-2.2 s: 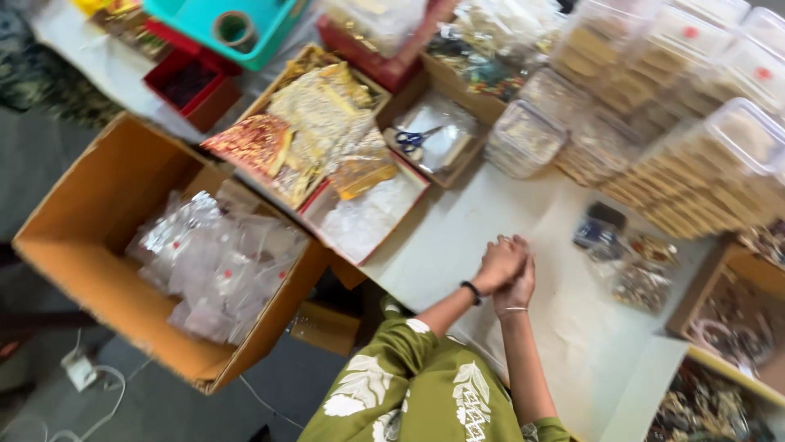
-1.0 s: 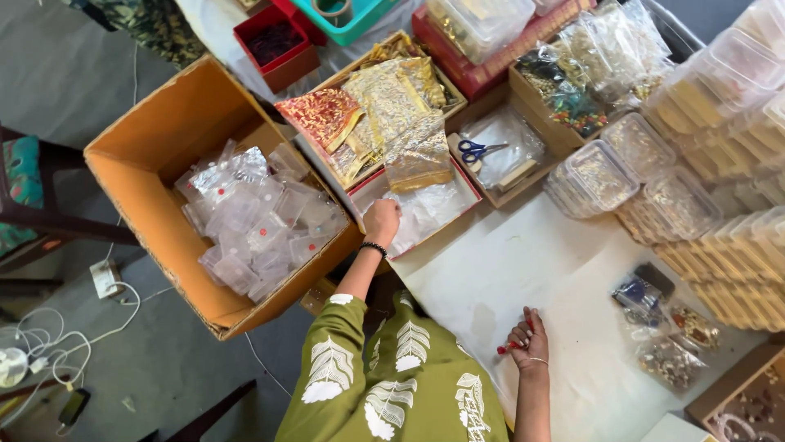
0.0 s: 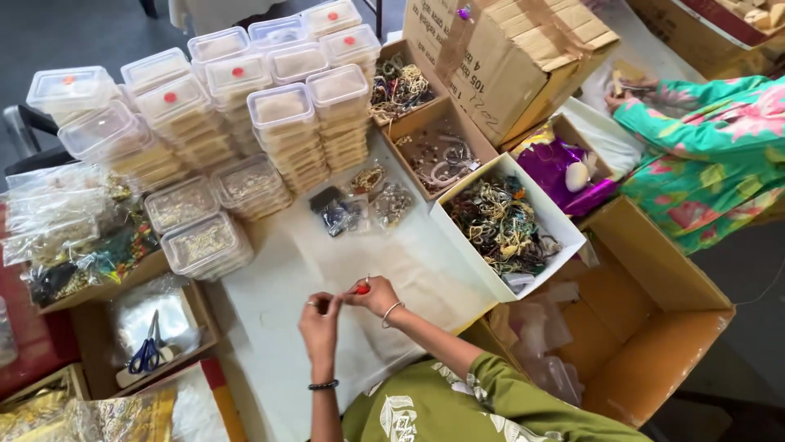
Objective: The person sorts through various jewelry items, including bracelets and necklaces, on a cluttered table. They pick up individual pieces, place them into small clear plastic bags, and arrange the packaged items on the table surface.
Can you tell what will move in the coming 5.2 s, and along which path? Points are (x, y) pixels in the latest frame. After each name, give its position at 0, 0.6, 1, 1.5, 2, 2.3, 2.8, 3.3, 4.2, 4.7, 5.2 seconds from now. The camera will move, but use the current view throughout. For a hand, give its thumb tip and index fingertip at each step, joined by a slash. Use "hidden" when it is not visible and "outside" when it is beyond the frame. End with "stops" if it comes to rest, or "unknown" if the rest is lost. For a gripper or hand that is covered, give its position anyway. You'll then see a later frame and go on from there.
red beaded jewelry piece: (362, 290) (368, 293) (365, 291) (363, 294) (369, 288) (365, 277) (347, 300) (341, 303) (358, 300) (367, 298) (354, 304)
small clear plastic zip bag: (340, 303) (348, 305) (333, 300) (352, 302) (354, 305) (351, 310) (349, 308) (343, 309) (371, 307) (366, 306) (355, 309)
left hand: (334, 295)/(327, 300) (345, 304)/(341, 299) (355, 304)/(352, 299) (363, 330)/(352, 283) (366, 319)/(348, 294) (367, 317)/(346, 295) (367, 311)/(349, 293) (361, 308)/(341, 292) (377, 312)/(371, 292) (378, 321)/(351, 285) (368, 313)/(357, 295)
right hand: (347, 299)/(352, 296) (353, 300)/(358, 293) (357, 296)/(361, 292) (353, 309)/(359, 298) (356, 301)/(364, 299) (362, 247)/(362, 269) (345, 277)/(333, 277) (352, 290)/(338, 289) (381, 343)/(376, 323) (367, 319)/(360, 307) (370, 307)/(351, 289)

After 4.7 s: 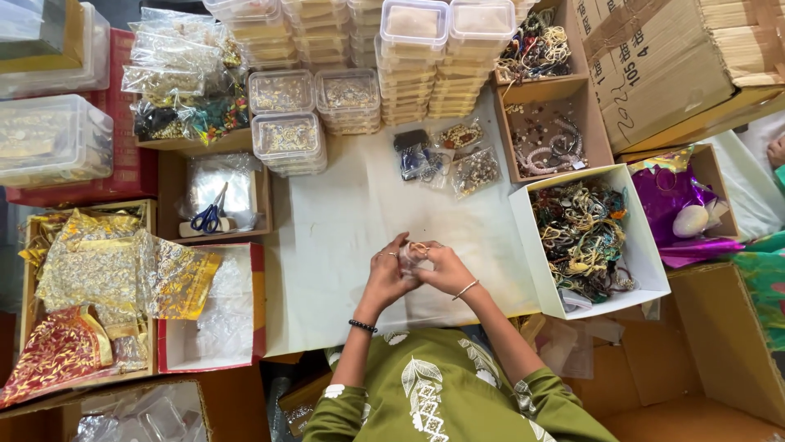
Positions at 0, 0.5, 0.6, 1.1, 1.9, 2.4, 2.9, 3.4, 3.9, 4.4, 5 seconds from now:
red beaded jewelry piece: (417, 250) (402, 253) (404, 258) (407, 257) (411, 258) (411, 257) (410, 257) (409, 256) (425, 240) (434, 209) (416, 204)
small clear plastic zip bag: (413, 258) (402, 258) (404, 262) (407, 262) (410, 263) (412, 261) (417, 266) (411, 247) (428, 228) (433, 200) (418, 193)
left hand: (421, 277)/(406, 233) (413, 264)/(407, 244) (414, 266)/(409, 247) (418, 271)/(411, 251) (418, 269)/(410, 251) (412, 276)/(408, 255) (428, 285)/(415, 250) (408, 243)/(421, 232) (426, 225)/(437, 224) (432, 188)/(439, 194) (390, 180)/(403, 186)
right hand: (410, 270)/(407, 257) (422, 262)/(408, 238) (422, 265)/(400, 244) (416, 268)/(409, 264) (438, 274)/(416, 272) (434, 299)/(408, 278) (431, 286)/(425, 278) (420, 250)/(416, 235) (440, 219)/(440, 212) (442, 197)/(449, 180) (425, 190)/(434, 169)

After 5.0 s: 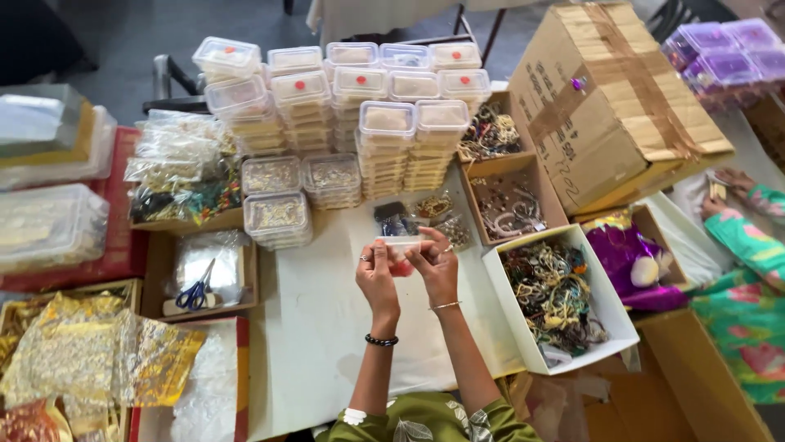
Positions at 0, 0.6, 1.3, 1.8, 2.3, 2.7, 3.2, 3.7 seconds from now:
red beaded jewelry piece: (400, 266) (413, 250) (402, 252) (413, 206) stops
small clear plastic zip bag: (401, 255) (414, 240) (400, 248) (419, 207) stops
left hand: (376, 241)/(388, 246) (392, 256)/(392, 245) (373, 248)/(370, 240) (203, 297)/(157, 322) (222, 290)/(205, 284) (210, 285)/(203, 277) (219, 289)/(211, 282) (240, 279)/(237, 271)
right hand: (407, 249)/(414, 231) (424, 251)/(428, 237) (411, 237)/(413, 229) (444, 251)/(442, 246) (524, 265)/(538, 252) (543, 319)/(538, 310) (535, 241)/(544, 245) (533, 239)/(549, 235)

